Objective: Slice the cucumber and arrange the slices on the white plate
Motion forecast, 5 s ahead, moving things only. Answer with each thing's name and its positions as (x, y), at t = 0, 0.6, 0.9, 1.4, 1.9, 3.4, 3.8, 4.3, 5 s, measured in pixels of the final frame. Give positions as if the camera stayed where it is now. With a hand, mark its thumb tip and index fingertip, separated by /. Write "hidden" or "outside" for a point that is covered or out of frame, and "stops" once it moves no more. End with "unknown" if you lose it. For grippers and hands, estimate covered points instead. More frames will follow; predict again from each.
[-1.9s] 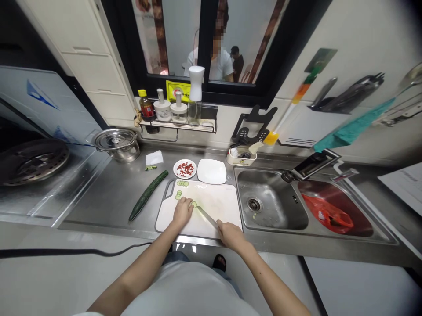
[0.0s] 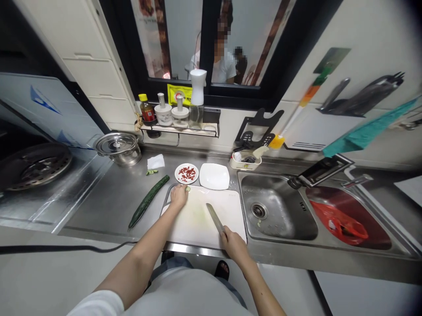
kitchen knife: (216, 219) (215, 219) (215, 219) (215, 219) (213, 224) (207, 224) (205, 222) (207, 225) (205, 222)
cucumber slice: (188, 189) (190, 193) (196, 202) (196, 209) stops
left hand: (186, 190)/(187, 188) (189, 192)/(189, 191) (193, 202)/(194, 200) (193, 210)/(194, 208) stops
right hand: (223, 232)/(222, 233) (223, 232)/(222, 233) (223, 232)/(222, 233) (223, 232)/(222, 234) (224, 237)/(224, 239) (218, 238)/(215, 235) (217, 235)/(213, 232) (219, 238)/(215, 236) (217, 235)/(213, 232)

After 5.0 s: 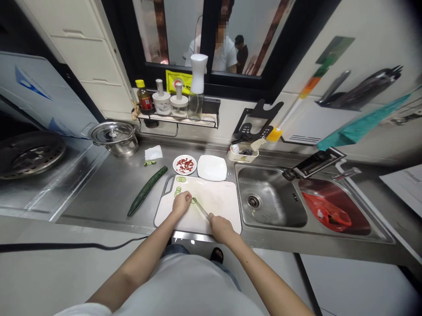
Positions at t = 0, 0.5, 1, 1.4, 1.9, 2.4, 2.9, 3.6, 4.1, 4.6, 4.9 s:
kitchen knife: (203, 211) (203, 210) (203, 209) (204, 210) (204, 208) (206, 209) (211, 217) (215, 208) stops
cucumber slice: (194, 200) (194, 200) (194, 200) (194, 200) (194, 200) (194, 200) (195, 201) (192, 201) (178, 198) hidden hidden
left hand: (189, 199)/(191, 198) (189, 198)/(191, 198) (189, 198)/(191, 199) (189, 198)/(191, 199) (189, 199)/(192, 199) (189, 198)/(191, 199) (191, 200)/(192, 196) (190, 201)/(190, 201) (174, 198)/(176, 197) (181, 183)/(182, 178) (183, 180)/(184, 179)
right hand: (215, 222)/(211, 220) (214, 222)/(211, 220) (214, 221)/(211, 219) (216, 221)/(213, 220) (217, 216)/(213, 215) (218, 219)/(214, 217) (223, 228)/(220, 228) (222, 220)/(221, 221) (220, 218)/(220, 218) stops

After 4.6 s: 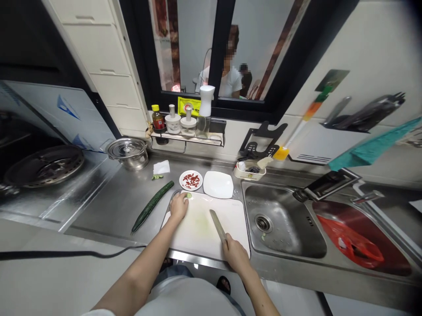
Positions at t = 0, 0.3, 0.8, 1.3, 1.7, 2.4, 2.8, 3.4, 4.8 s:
kitchen knife: (218, 226) (218, 225) (218, 226) (218, 227) (213, 232) (212, 232) (209, 230) stops
cucumber slice: (189, 196) (189, 196) (194, 201) (202, 218) stops
left hand: (186, 200)/(187, 194) (188, 196)/(189, 195) (190, 201)/(192, 199) (197, 217)/(200, 215) (196, 216)/(198, 213) stops
right hand: (226, 239)/(224, 240) (226, 239)/(224, 240) (226, 239)/(224, 240) (226, 240)/(225, 241) (223, 245)/(222, 246) (223, 248)/(219, 244) (221, 245)/(217, 241) (222, 245)/(217, 241) (224, 242)/(219, 238)

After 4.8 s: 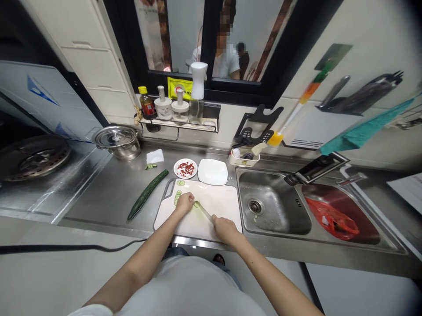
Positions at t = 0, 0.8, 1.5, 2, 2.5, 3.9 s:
kitchen knife: (206, 213) (211, 224) (216, 212) stops
cucumber slice: (196, 204) (197, 205) (197, 205) (180, 205) (177, 202) hidden
cucumber slice: (182, 183) (182, 183) (182, 183) (182, 183) (182, 183) (192, 199)
left hand: (192, 201)/(193, 199) (194, 204)/(195, 199) (194, 205)/(196, 204) (177, 206)/(178, 206) (177, 198)/(179, 196) (190, 195)/(193, 196)
right hand: (218, 225)/(214, 222) (223, 238)/(219, 236) (222, 223)/(220, 224) stops

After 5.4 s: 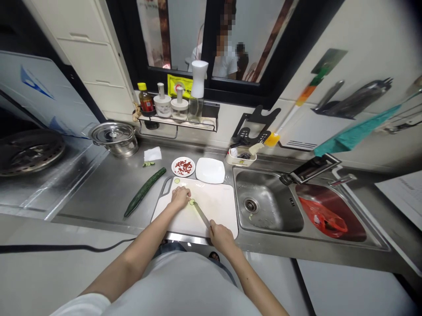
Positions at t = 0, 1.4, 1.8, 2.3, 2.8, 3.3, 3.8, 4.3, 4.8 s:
kitchen knife: (203, 216) (201, 213) (202, 216) (204, 218) (202, 216) (202, 213) (202, 212) (213, 209) (214, 212)
right hand: (212, 227)/(211, 227) (209, 225)/(207, 222) (212, 229)/(210, 226) (216, 232)/(211, 229) (213, 230)/(210, 226) (211, 227)/(207, 223) (215, 222)/(209, 219) (221, 222)/(219, 222) (221, 222)/(218, 224)

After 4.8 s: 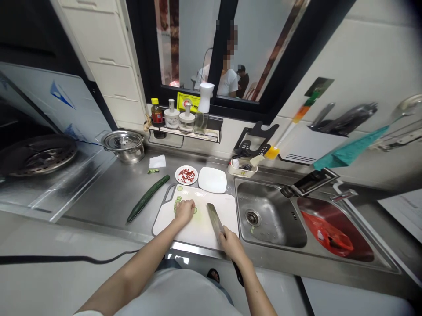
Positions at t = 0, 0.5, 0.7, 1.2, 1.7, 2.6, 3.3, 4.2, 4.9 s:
kitchen knife: (216, 221) (214, 220) (215, 219) (214, 219) (214, 218) (213, 217) (207, 222) (203, 223) (202, 222)
cucumber slice: (194, 210) (181, 213) (176, 214) (175, 213) (175, 214) (175, 214) hidden hidden hidden
cucumber slice: (179, 188) (179, 188) (179, 188) (179, 188) (180, 189) (188, 197) (195, 210) stops
left hand: (192, 207)/(194, 208) (180, 212)/(179, 209) (174, 213)/(173, 208) (172, 209)/(172, 206) (179, 191)/(178, 187) (187, 195)/(189, 194) (193, 204)/(194, 202) stops
right hand: (222, 232)/(219, 234) (221, 231)/(219, 232) (222, 230)/(220, 230) (220, 230)/(220, 228) (219, 230)/(219, 231) (219, 228)/(218, 229) (215, 234)/(214, 235) (213, 240)/(209, 234) (212, 236)/(208, 231)

